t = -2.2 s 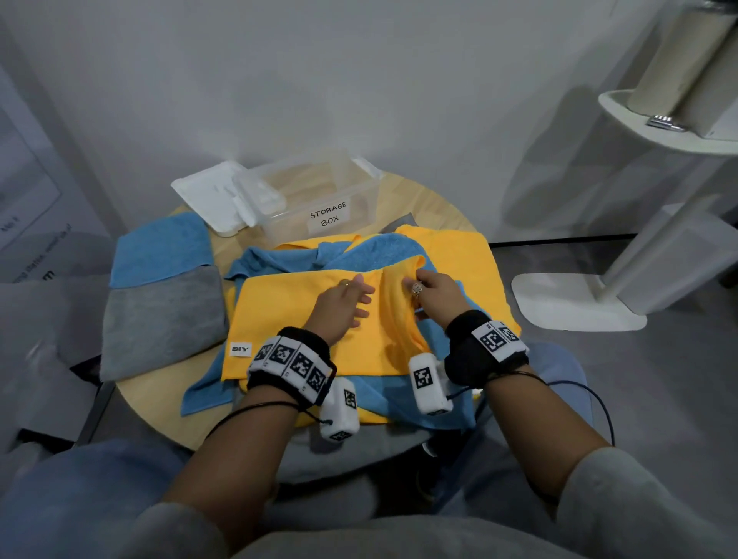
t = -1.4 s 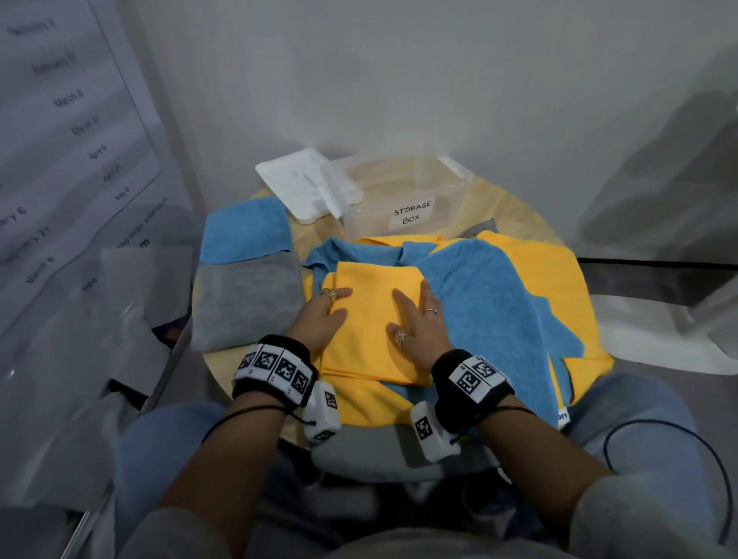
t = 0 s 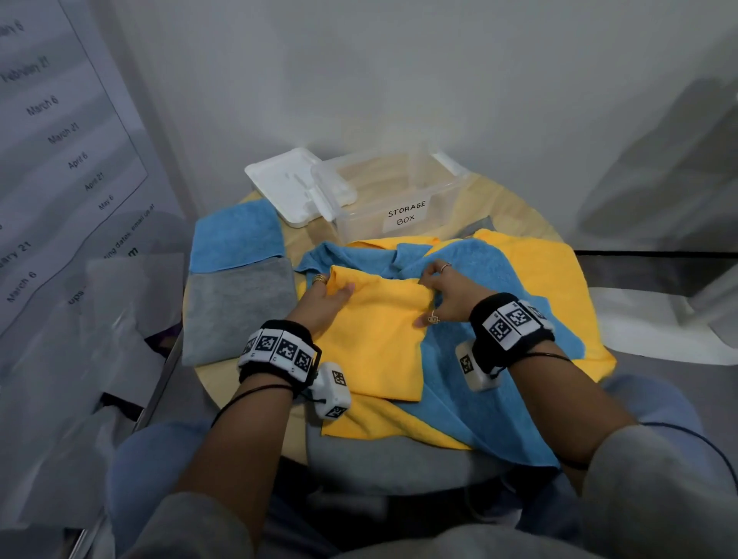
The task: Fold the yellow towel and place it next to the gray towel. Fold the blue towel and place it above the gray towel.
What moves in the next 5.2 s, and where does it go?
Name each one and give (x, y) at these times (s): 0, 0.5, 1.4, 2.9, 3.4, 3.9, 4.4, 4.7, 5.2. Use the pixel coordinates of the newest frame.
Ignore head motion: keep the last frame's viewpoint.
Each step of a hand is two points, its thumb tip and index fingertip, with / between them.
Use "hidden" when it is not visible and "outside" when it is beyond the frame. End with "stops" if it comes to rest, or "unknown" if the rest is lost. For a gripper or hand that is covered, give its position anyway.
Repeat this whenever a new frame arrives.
yellow towel: (374, 334) (406, 308) (469, 467) (205, 393) (269, 444) stops
blue towel: (484, 386) (484, 386) (484, 386) (484, 386) (435, 336) (478, 355) (483, 350) (553, 349) (477, 407)
left hand: (350, 281)/(341, 282) (320, 233)/(321, 228) (299, 241)/(300, 232) (213, 373)/(211, 336) (328, 352)/(324, 320) (386, 319)/(381, 331) (314, 249)/(316, 256) (247, 183)/(244, 195) (280, 158)/(275, 167)
right hand: (415, 326)/(418, 289) (424, 269)/(441, 228) (430, 297)/(453, 273) (285, 346)/(302, 313) (386, 341)/(406, 329) (434, 424)/(430, 400) (581, 335)/(552, 317) (697, 286)/(696, 240) (608, 199)/(602, 198)

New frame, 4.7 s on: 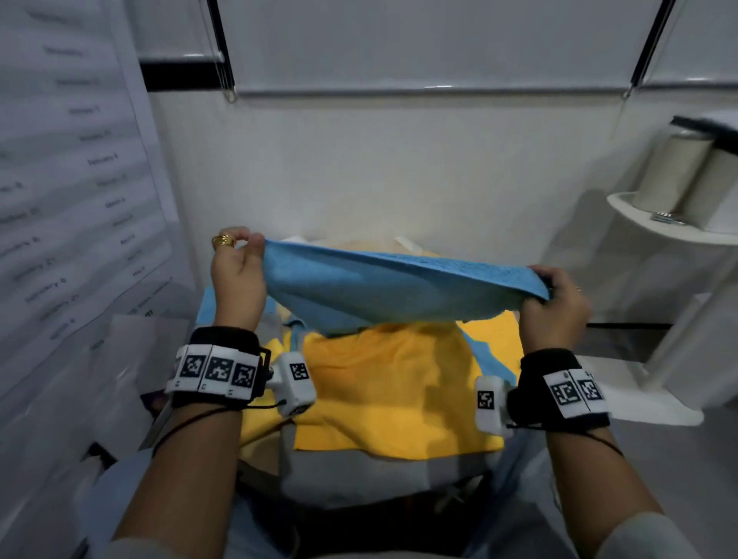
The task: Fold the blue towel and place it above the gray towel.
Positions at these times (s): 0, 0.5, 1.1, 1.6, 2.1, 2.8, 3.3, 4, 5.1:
blue towel: (392, 288) (385, 365) (381, 369) (379, 392) (379, 397) (384, 391) (387, 384) (396, 361) (378, 373)
left hand: (255, 233)/(252, 238) (276, 227)/(272, 233) (289, 295)/(290, 294) (277, 408)/(271, 382) (282, 358)/(273, 374) (297, 345)/(301, 343) (299, 332)/(302, 340) (312, 324)/(307, 338) (375, 312)/(371, 332)
right hand: (534, 297)/(528, 270) (490, 254)/(489, 254) (467, 303)/(461, 303) (466, 400)/(473, 389) (469, 346)/(475, 365) (476, 347)/(480, 352) (480, 336)/(483, 350) (482, 300)/(487, 324) (371, 330)/(362, 326)

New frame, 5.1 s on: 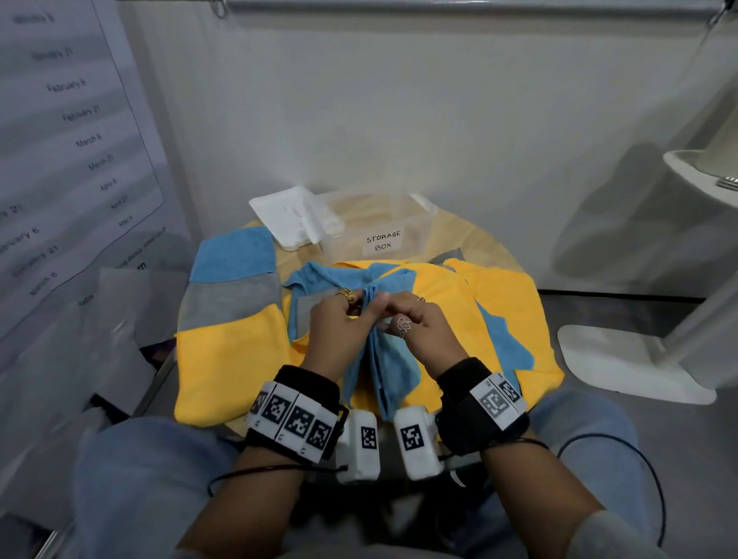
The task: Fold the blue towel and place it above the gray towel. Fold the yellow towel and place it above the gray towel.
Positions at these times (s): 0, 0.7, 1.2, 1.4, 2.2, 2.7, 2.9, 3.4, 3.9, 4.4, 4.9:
blue towel: (384, 357) (347, 305) (229, 218) (217, 239) (234, 251) (228, 249) stops
yellow towel: (444, 305) (444, 305) (444, 305) (444, 305) (444, 305) (444, 305) (371, 331) (403, 344) (409, 341) (399, 257) (402, 249)
left hand: (384, 290)/(379, 312) (335, 319)/(320, 301) (192, 218)/(144, 182) (183, 238)/(188, 216) (204, 272)/(199, 248) (320, 289)/(311, 288) (335, 306)/(312, 331) (322, 320)/(311, 336) (310, 318)/(311, 307) (286, 250)/(282, 226) (276, 201)/(272, 177)
right hand: (379, 310)/(369, 303) (346, 227)/(361, 244) (281, 155)/(283, 153) (252, 223)/(238, 213) (264, 253)/(272, 241) (380, 271)/(359, 271) (451, 315)/(473, 307) (472, 321)/(480, 337) (508, 296)/(504, 300) (510, 238)/(518, 212) (520, 217)/(532, 194)

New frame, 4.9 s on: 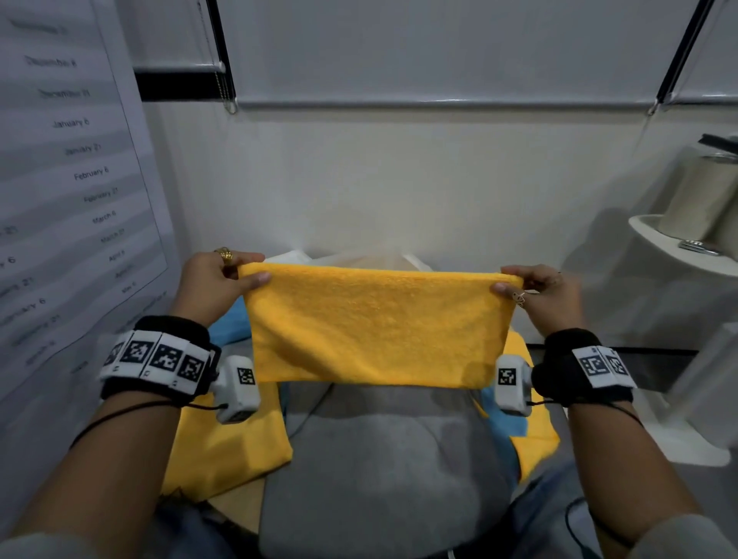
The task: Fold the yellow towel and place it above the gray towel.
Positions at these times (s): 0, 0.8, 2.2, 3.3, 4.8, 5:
yellow towel: (378, 325) (385, 328) (354, 421) (346, 418) (309, 381) (260, 374)
left hand: (270, 276)/(266, 255) (274, 330)/(274, 324) (317, 422)/(307, 407) (356, 451)/(351, 417) (272, 394)/(264, 393) (205, 362)/(206, 359)
right hand: (495, 284)/(504, 264) (496, 311)/(497, 331) (314, 469)/(312, 437) (361, 438)/(366, 402) (349, 350)/(344, 347) (306, 346)/(307, 339)

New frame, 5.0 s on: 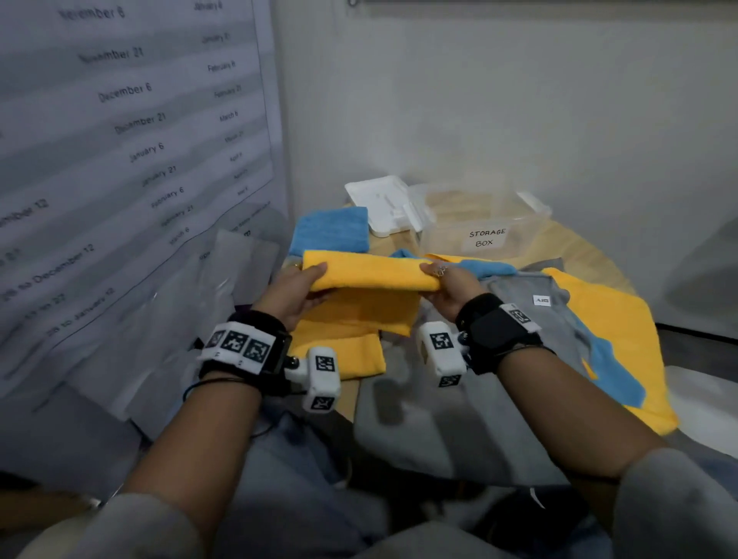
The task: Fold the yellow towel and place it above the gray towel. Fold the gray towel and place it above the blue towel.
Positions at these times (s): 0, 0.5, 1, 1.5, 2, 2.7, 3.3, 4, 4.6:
yellow towel: (369, 286) (326, 335) (327, 334) (329, 334) (322, 329) stops
gray towel: (473, 398) (473, 398) (473, 398) (473, 398) (473, 398) (558, 371) (543, 382) (591, 413) (729, 554)
left hand: (326, 263)/(325, 261) (296, 362)/(278, 328) (285, 365)/(288, 330) (336, 359)/(312, 331) (412, 377)/(422, 370) (424, 399)/(423, 357) (459, 434)/(449, 417) (476, 456)/(469, 435) (425, 360)/(428, 365)
right hand: (419, 266)/(420, 260) (370, 354)/(364, 333) (370, 354)/(373, 332) (353, 351)/(367, 315) (547, 379)/(540, 367) (587, 372)/(586, 363) (569, 422)/(585, 430) (637, 395)/(629, 353) (651, 366)/(643, 374)

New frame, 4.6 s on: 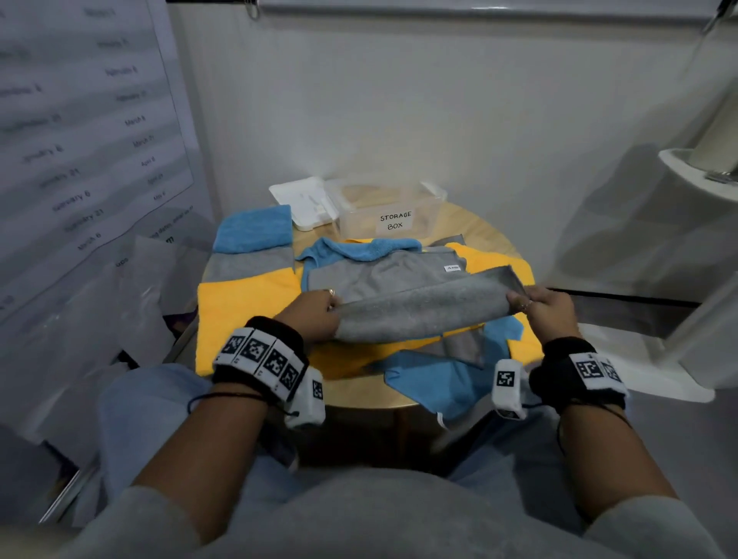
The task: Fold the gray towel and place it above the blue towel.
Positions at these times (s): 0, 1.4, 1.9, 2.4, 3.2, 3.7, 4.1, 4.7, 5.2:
gray towel: (409, 300) (399, 295) (395, 294) (394, 286) (394, 275) (404, 202) (395, 288) (387, 271) (377, 278)
left hand: (333, 316)/(337, 321) (316, 279)/(309, 285) (312, 289)/(310, 295) (321, 277)/(318, 280) (309, 258)/(310, 264) (282, 207)/(294, 206) (301, 248)/(301, 248) (377, 268)/(373, 253) (371, 258)/(373, 258)
right hand: (510, 297)/(507, 305) (483, 286)/(479, 298) (477, 284)/(475, 295) (479, 275)/(479, 281) (492, 268)/(492, 268) (521, 204)/(524, 200) (493, 255)/(498, 273) (393, 268)/(392, 266) (383, 283)/(376, 263)

